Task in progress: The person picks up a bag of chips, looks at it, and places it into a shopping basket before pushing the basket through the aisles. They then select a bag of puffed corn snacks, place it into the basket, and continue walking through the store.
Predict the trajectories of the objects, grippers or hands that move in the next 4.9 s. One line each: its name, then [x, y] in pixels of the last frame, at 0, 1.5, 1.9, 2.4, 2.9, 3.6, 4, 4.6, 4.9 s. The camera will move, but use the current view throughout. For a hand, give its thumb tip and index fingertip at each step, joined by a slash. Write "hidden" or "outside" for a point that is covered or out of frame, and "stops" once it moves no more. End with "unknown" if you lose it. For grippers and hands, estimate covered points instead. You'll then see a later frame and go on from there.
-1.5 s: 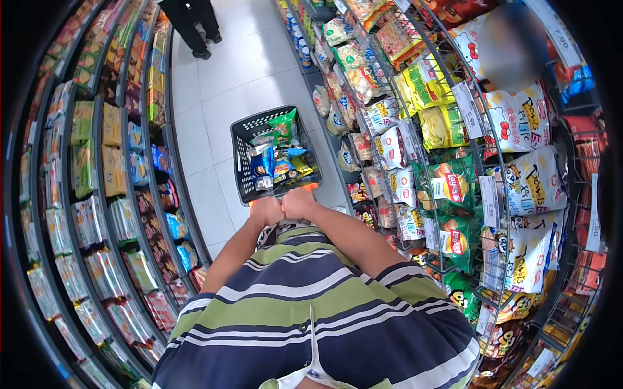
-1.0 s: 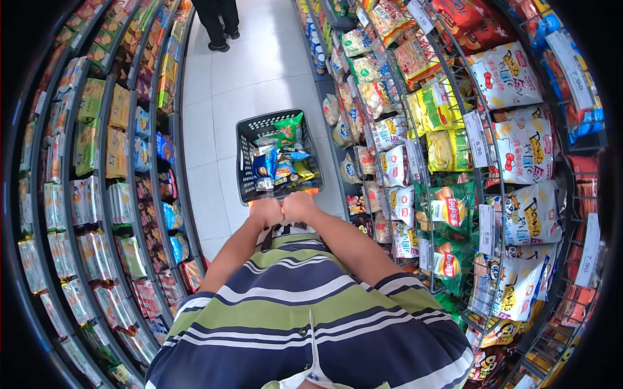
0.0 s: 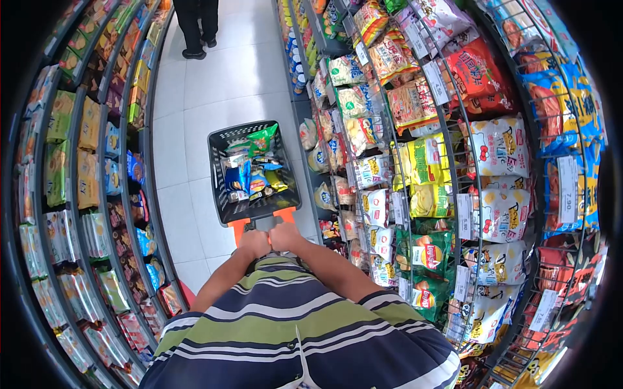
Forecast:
black wheeled shopping basket with orange handle: [254, 173] [240, 138] [243, 122] [254, 114] [259, 111] [249, 87] [243, 74] [238, 71] [242, 63]
left hand: [268, 244]/[264, 243] [255, 197]/[253, 197] [253, 178]/[251, 178] [249, 167]/[245, 167] [248, 166]/[239, 166] [244, 134]/[240, 135] [236, 119]/[237, 120] [235, 113]/[235, 115] [233, 108]/[233, 109]
right hand: [276, 242]/[277, 240] [263, 196]/[265, 193] [259, 176]/[262, 175] [255, 165]/[258, 166] [252, 159]/[254, 160] [248, 130]/[252, 132] [246, 120]/[250, 121] [242, 116]/[246, 116] [241, 105]/[243, 106]

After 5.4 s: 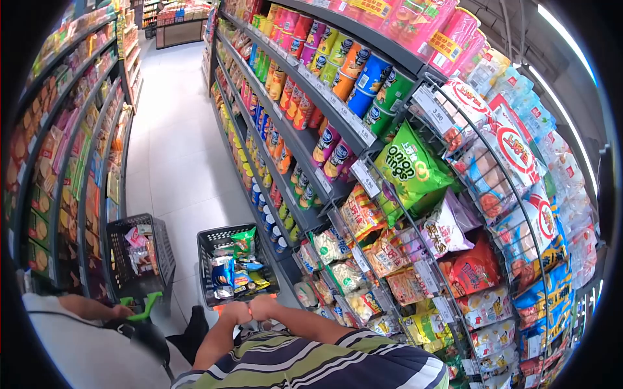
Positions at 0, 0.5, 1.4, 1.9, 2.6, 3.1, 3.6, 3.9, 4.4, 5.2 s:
black wheeled shopping basket with orange handle: [237, 265] [234, 248] [221, 232] [209, 220] [202, 214] [198, 205] [197, 185] [198, 178] [195, 170] [182, 158]
left hand: [250, 316]/[245, 314] [249, 298]/[244, 298] [244, 276]/[240, 277] [231, 259]/[230, 261] [227, 250]/[226, 252] [220, 239]/[220, 242] [211, 222]/[208, 225] [206, 216]/[205, 219] [203, 205]/[200, 209] [190, 182]/[189, 187]
right hand: [256, 313]/[258, 311] [255, 295]/[257, 293] [249, 274]/[250, 273] [239, 257]/[241, 256] [232, 247]/[236, 248] [227, 240]/[231, 240] [214, 218]/[218, 219] [210, 213]/[213, 214] [206, 204]/[210, 205] [196, 184]/[200, 186]

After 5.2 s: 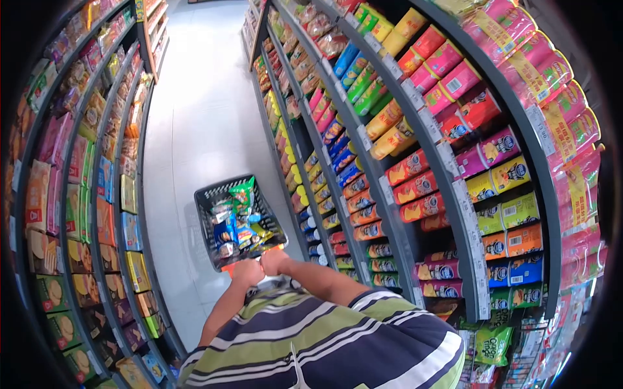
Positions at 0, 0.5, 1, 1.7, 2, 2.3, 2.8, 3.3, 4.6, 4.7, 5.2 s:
black wheeled shopping basket with orange handle: [239, 223] [233, 217] [231, 207] [230, 184] [231, 173] [233, 168] [232, 157] [224, 142] [212, 119] [213, 117] [215, 103]
left hand: [261, 270]/[257, 270] [253, 266]/[251, 266] [248, 258]/[247, 259] [247, 230]/[245, 233] [245, 220]/[242, 220] [243, 215]/[239, 216] [238, 207]/[234, 208] [230, 189]/[226, 192] [221, 156]/[219, 159] [222, 154]/[218, 157] [219, 135]/[215, 139]
right hand: [266, 267]/[269, 266] [261, 264]/[264, 263] [257, 257]/[260, 256] [253, 230]/[257, 230] [250, 218]/[254, 218] [248, 211]/[251, 213] [243, 204]/[245, 205] [236, 186]/[238, 188] [226, 155]/[231, 156] [226, 151]/[230, 152] [222, 136]/[226, 137]

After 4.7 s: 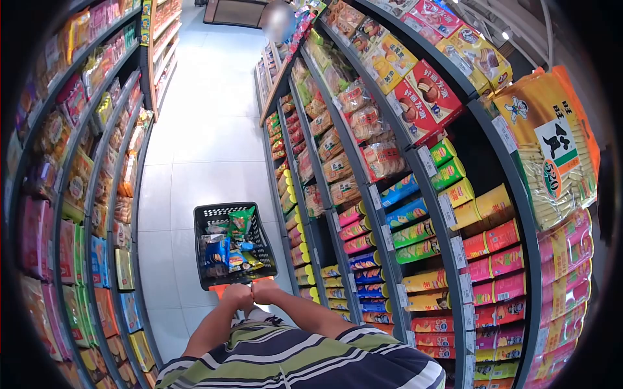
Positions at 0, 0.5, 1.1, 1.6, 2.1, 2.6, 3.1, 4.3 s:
black wheeled shopping basket with orange handle: [234, 245] [235, 223] [242, 211] [239, 200] [228, 189] [226, 179] [227, 167] [242, 146]
left hand: [251, 299]/[245, 298] [245, 275]/[239, 275] [242, 259]/[238, 260] [239, 249]/[235, 249] [239, 234]/[235, 237] [236, 221]/[232, 226] [236, 207]/[232, 211] [234, 180]/[227, 182]
right hand: [255, 297]/[259, 295] [249, 275]/[252, 274] [246, 260]/[249, 260] [244, 248]/[247, 249] [243, 236]/[244, 236] [242, 224]/[243, 225] [240, 209]/[242, 210] [237, 180]/[238, 182]

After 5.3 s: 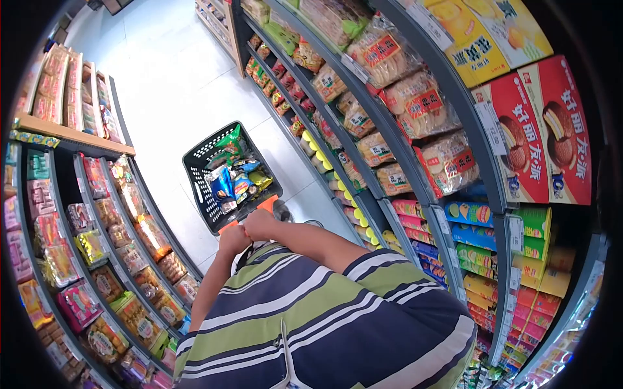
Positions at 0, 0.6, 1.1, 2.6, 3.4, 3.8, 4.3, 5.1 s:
black wheeled shopping basket with orange handle: [232, 177] [205, 160] [195, 153] [187, 102] [167, 87] [157, 87] [160, 87] [165, 87]
green-edged clear pack of brown snack cakes: [285, 37] [285, 37] [285, 37] [285, 37] [285, 37] [285, 37] [286, 22] [294, 25]
left hand: [250, 234]/[245, 234] [232, 209]/[231, 211] [225, 200]/[224, 203] [197, 149]/[195, 151] [179, 118]/[180, 121] [173, 113]/[174, 115] stops
right hand: [253, 233]/[256, 231] [238, 208]/[242, 206] [233, 198]/[237, 196] [199, 145]/[202, 145] [184, 115]/[185, 112] [190, 97]/[194, 77] [266, 26]/[282, 15] [279, 32]/[284, 20]

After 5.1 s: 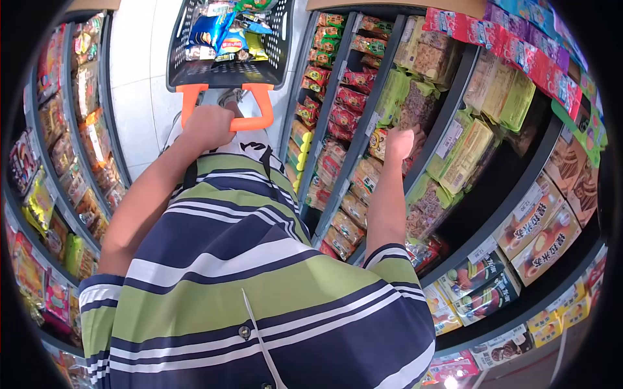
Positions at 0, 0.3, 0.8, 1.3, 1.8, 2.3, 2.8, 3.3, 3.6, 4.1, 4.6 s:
black wheeled shopping basket with orange handle: [231, 41] [222, 46] [223, 43] [236, 43] [241, 46] [239, 47] [239, 48] [239, 47] [239, 49] [241, 52] [245, 51]
green-edged clear pack of brown snack cakes: [417, 109] [413, 105] [417, 106] [416, 110] [413, 110] [409, 111] [402, 100] [410, 112] [408, 109] [399, 104] [399, 104]
left hand: [228, 128]/[222, 125] [231, 129]/[225, 127] [230, 130]/[225, 128] [235, 128]/[227, 126] [237, 130]/[229, 130] [240, 131]/[233, 129] stops
right hand: [403, 130]/[419, 127] [400, 125]/[410, 123] [406, 127]/[418, 127] [417, 123]/[431, 130] [424, 127]/[423, 132] [417, 128]/[421, 131] [386, 115]/[415, 115] [411, 121]/[418, 118] [408, 119]/[413, 113] [378, 139]/[380, 131] [378, 157]/[389, 152]

